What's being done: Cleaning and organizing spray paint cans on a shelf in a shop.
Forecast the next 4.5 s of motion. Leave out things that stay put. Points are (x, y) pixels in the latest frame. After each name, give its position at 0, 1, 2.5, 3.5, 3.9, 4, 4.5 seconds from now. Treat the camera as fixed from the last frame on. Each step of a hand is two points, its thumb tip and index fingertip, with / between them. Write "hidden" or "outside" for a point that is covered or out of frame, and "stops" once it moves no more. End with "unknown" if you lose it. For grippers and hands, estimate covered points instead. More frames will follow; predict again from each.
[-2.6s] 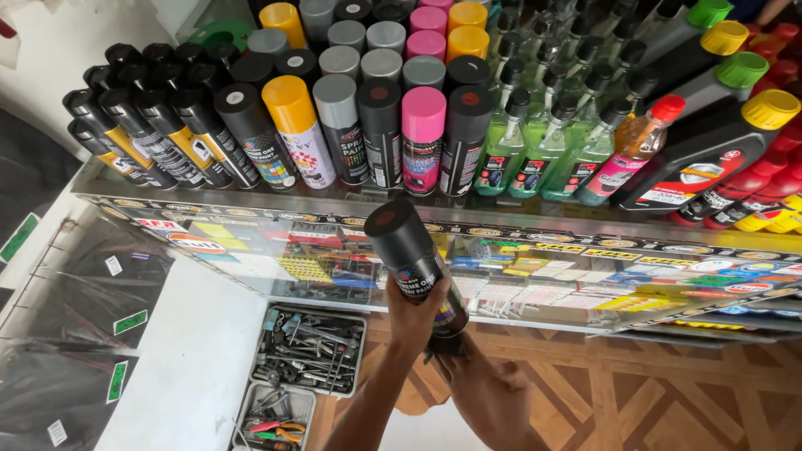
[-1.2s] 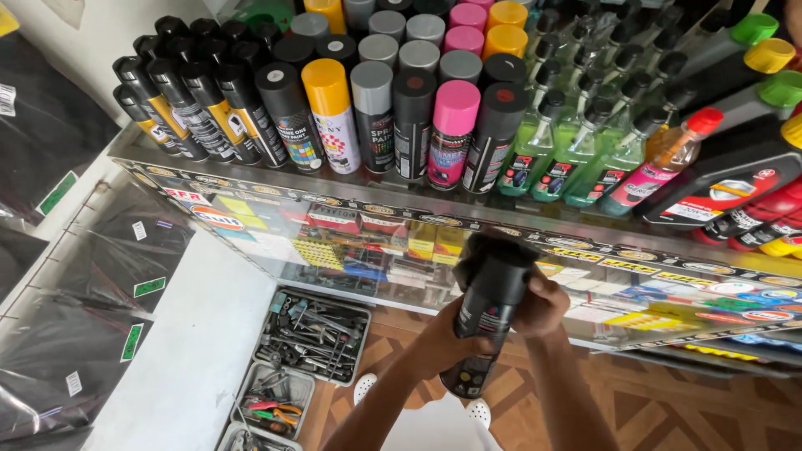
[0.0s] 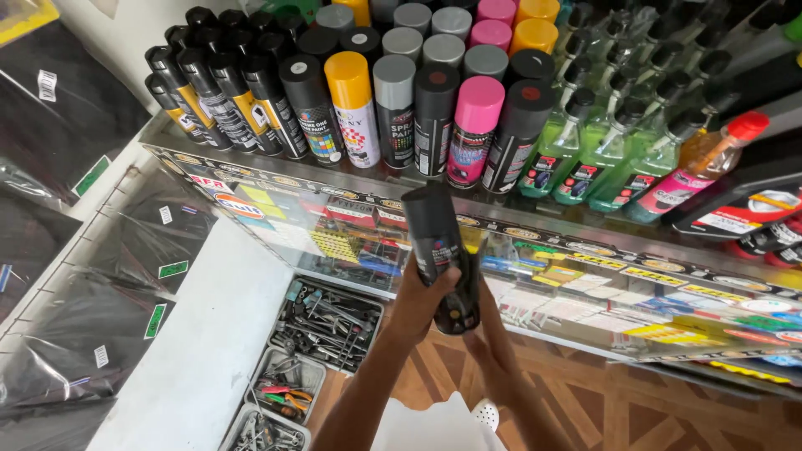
black spray can with black cap: (441, 258) (444, 246) outside outside (376, 12) stops
small dark cloth: (471, 278) (506, 323) hidden outside outside outside outside
left hand: (454, 273)/(447, 251) (479, 268)/(444, 238) outside outside (368, 19)/outside (368, 22)/outside outside
right hand: (467, 333)/(473, 275) (523, 311)/(506, 302) unknown

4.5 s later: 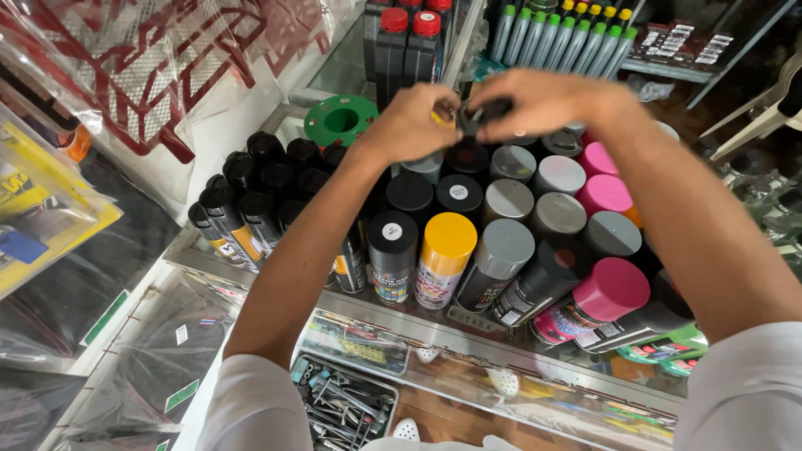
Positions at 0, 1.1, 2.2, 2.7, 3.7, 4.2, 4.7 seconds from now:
small dark cloth: (484, 115) (472, 82) (634, 266) outside outside hidden hidden
black spray can with gray cap: hidden (468, 114) (560, 115) (500, 373) outside outside outside
left hand: (455, 136)/(458, 115) (472, 98)/(466, 88) (528, 201)/(533, 107) outside/(510, 344) outside outside outside
right hand: (488, 140)/(472, 118) (479, 139)/(492, 116) (673, 138)/outside (781, 438)/(742, 413) outside outside outside

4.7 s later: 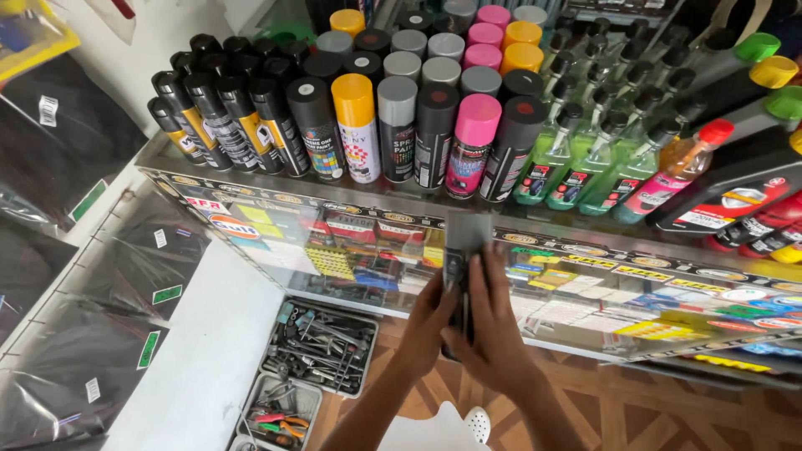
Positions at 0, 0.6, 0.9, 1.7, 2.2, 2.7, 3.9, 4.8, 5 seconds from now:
black spray can with gray cap: (465, 278) (450, 275) (458, 290) (470, 268) (477, 273) (479, 280) (448, 270) (467, 281) (465, 280)
left hand: (454, 293)/(460, 264) (437, 284)/(458, 267) (435, 287)/(453, 271) (449, 272)/(468, 260) (470, 297)/(467, 258) (449, 281)/(475, 270) (434, 283)/(449, 263) (459, 296)/(467, 269) (453, 295)/(461, 266)
right hand: (446, 326)/(471, 260) (427, 336)/(448, 276) (452, 341)/(482, 277) (450, 337)/(463, 275) (464, 333)/(489, 265) (463, 327)/(498, 251) (445, 362)/(455, 289) (469, 334)/(495, 262) (461, 345)/(476, 269)

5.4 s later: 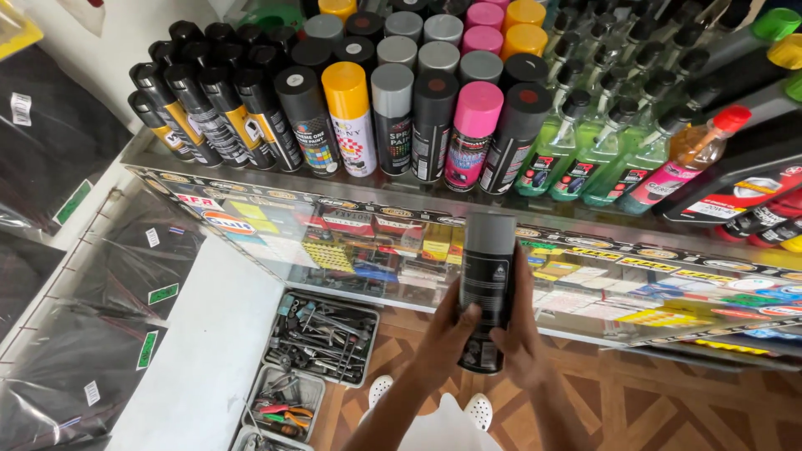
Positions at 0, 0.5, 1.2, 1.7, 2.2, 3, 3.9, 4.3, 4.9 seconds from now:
small dark cloth: hidden hidden hidden hidden hidden (473, 341) (541, 295) (467, 254) (511, 246)
black spray can with gray cap: (485, 292) (461, 267) (463, 271) (464, 277) (478, 293) (439, 267) (463, 284) (486, 322) (474, 288)
left hand: (479, 308)/(485, 273) (451, 282)/(461, 267) (452, 279)/(464, 262) (448, 276)/(458, 259) (460, 290)/(481, 296) (436, 256)/(453, 254) (481, 304)/(476, 274) (493, 353)/(501, 315) (477, 326)/(476, 285)
right hand: (493, 330)/(514, 248) (470, 357)/(478, 282) (474, 317)/(482, 241) (461, 314)/(475, 236) (488, 322)/(489, 247) (465, 343)/(470, 338) (566, 299)/(569, 286) (500, 319)/(498, 239) (463, 322)/(482, 269)

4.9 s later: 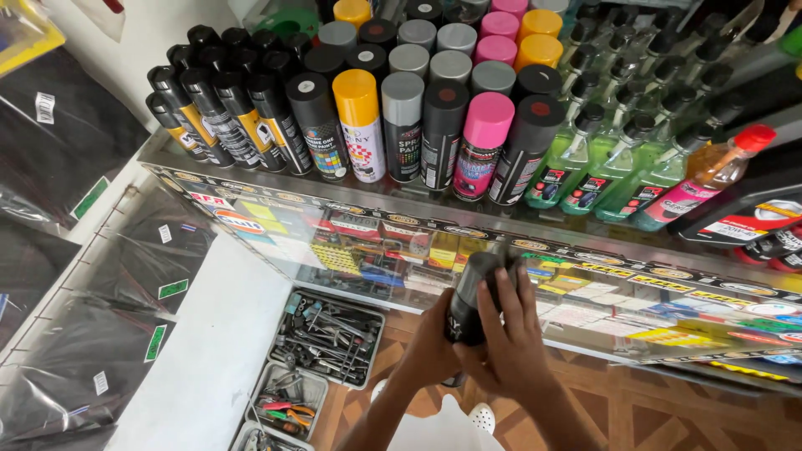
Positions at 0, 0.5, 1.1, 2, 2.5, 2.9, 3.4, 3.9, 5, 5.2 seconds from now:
small dark cloth: (509, 266) (471, 267) (556, 288) hidden hidden hidden outside outside hidden hidden
black spray can with gray cap: (470, 307) (478, 334) (520, 265) outside outside outside outside (385, 14) (375, 8) (375, 8)
left hand: (473, 346)/(473, 302) (483, 365)/(476, 316) (541, 305)/(500, 253) outside outside outside (387, 6)/outside (381, 10)/outside outside outside
right hand: (458, 342)/(477, 288) (485, 333)/(490, 287) (527, 312)/(536, 244) unknown

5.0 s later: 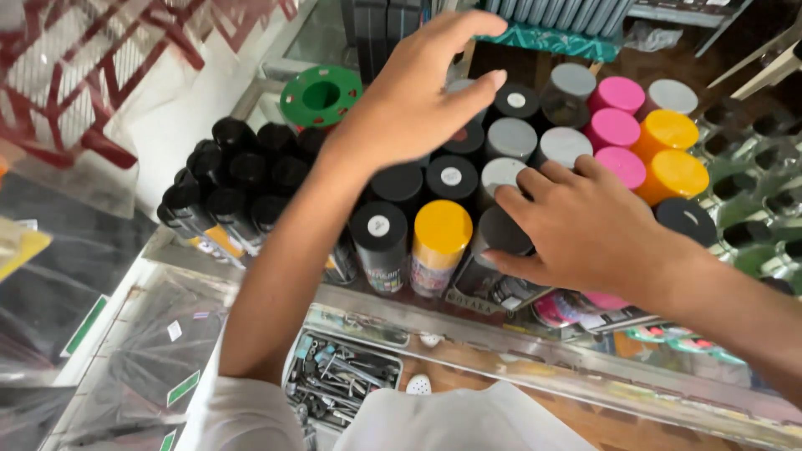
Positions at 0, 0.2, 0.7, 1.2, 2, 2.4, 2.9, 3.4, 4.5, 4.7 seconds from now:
black spray can with gray cap: (489, 251) (489, 251) (484, 266) (529, 339) outside outside outside outside outside outside
left hand: (489, 82)/(499, 30) (488, 169)/(493, 109) (483, 319)/(442, 260) (533, 405)/(501, 316) outside outside outside outside outside outside
right hand: (494, 252)/(511, 190) (487, 258)/(513, 200) (480, 279)/(498, 219) (543, 412)/(568, 321) outside outside outside outside outside outside

